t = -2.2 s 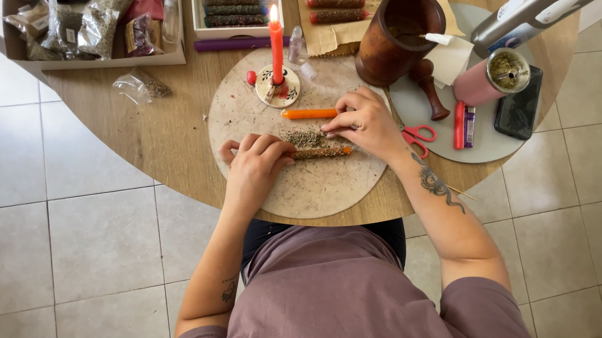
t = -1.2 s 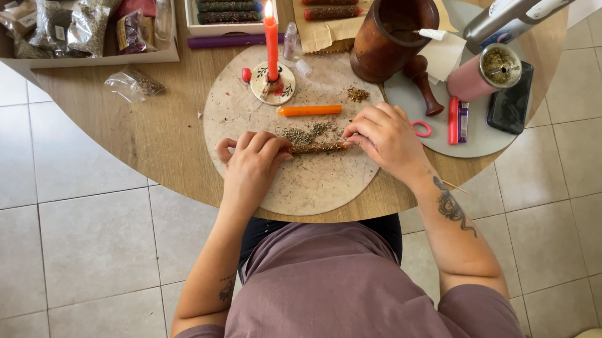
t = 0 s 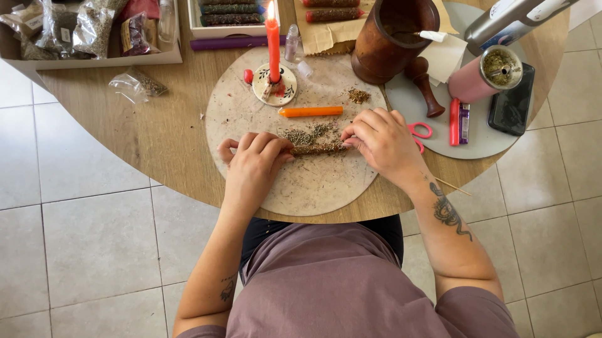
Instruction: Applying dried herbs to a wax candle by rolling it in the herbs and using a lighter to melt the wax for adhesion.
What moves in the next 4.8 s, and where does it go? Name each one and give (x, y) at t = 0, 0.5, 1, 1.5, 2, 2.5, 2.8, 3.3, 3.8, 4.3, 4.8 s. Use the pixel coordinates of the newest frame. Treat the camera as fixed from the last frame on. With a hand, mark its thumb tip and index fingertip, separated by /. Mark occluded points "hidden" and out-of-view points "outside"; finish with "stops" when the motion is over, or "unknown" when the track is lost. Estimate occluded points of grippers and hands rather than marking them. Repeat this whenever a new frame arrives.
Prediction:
right hand: (341, 142)/(350, 137) (320, 145)/(327, 138) (340, 141)/(345, 136) (347, 143)/(354, 140) (326, 144)/(330, 137) (308, 144)/(318, 139) (314, 143)/(323, 140) (315, 145)/(325, 139) (338, 142)/(345, 137) (340, 142)/(343, 137) (355, 156)/(345, 140)

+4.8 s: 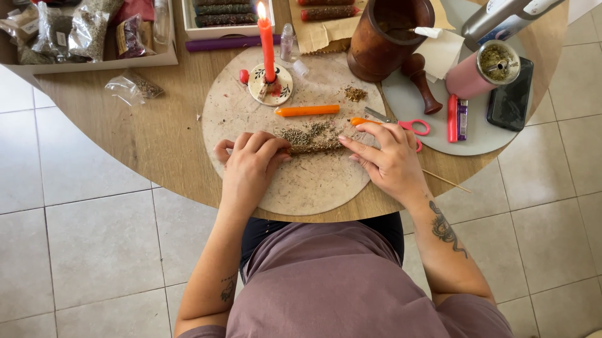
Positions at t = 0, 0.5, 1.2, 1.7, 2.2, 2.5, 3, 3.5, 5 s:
short orange candle piece: (365, 123) (365, 123) (369, 124) (371, 104) (363, 101) (384, 131) (404, 69) (365, 65) (359, 80)
pink-handled scissors: (400, 126) (400, 126) (400, 126) (400, 126) (400, 126) (400, 126) (400, 126) (399, 126) (397, 102)
left hand: (290, 156)/(286, 145) (289, 157)/(286, 147) (290, 158)/(286, 147) (291, 160)/(286, 147) (292, 162)/(287, 147) (311, 161)/(304, 130) (359, 93)/(356, 79) (343, 82)/(341, 70) (352, 97)/(357, 77)
right hand: (351, 155)/(341, 139) (335, 168)/(327, 142) (376, 126)/(378, 120) (366, 108)/(372, 96) (352, 104)/(360, 94) (355, 133)/(370, 125) (524, 113)/(512, 120) (417, 139)/(412, 124) (380, 125)/(386, 100)

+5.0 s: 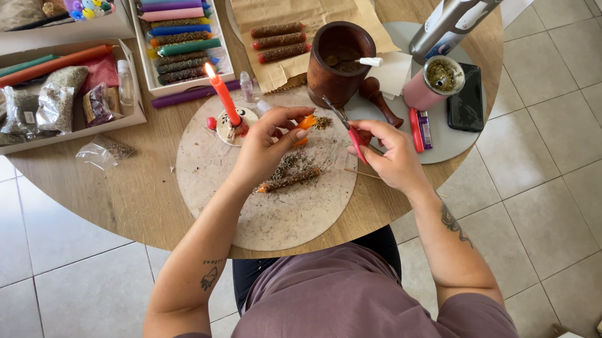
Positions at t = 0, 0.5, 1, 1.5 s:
short orange candle piece: (305, 124) (301, 125) (294, 123) (291, 83)
pink-handled scissors: (352, 131) (359, 144) (368, 144) (368, 144)
left hand: (311, 132)/(312, 113) (311, 134)/(308, 109) (302, 131)/(301, 103) (293, 129)/(287, 129)
right hand: (344, 151)/(345, 127) (367, 157)/(366, 137) (295, 149)/(307, 129) (289, 92)/(293, 78)

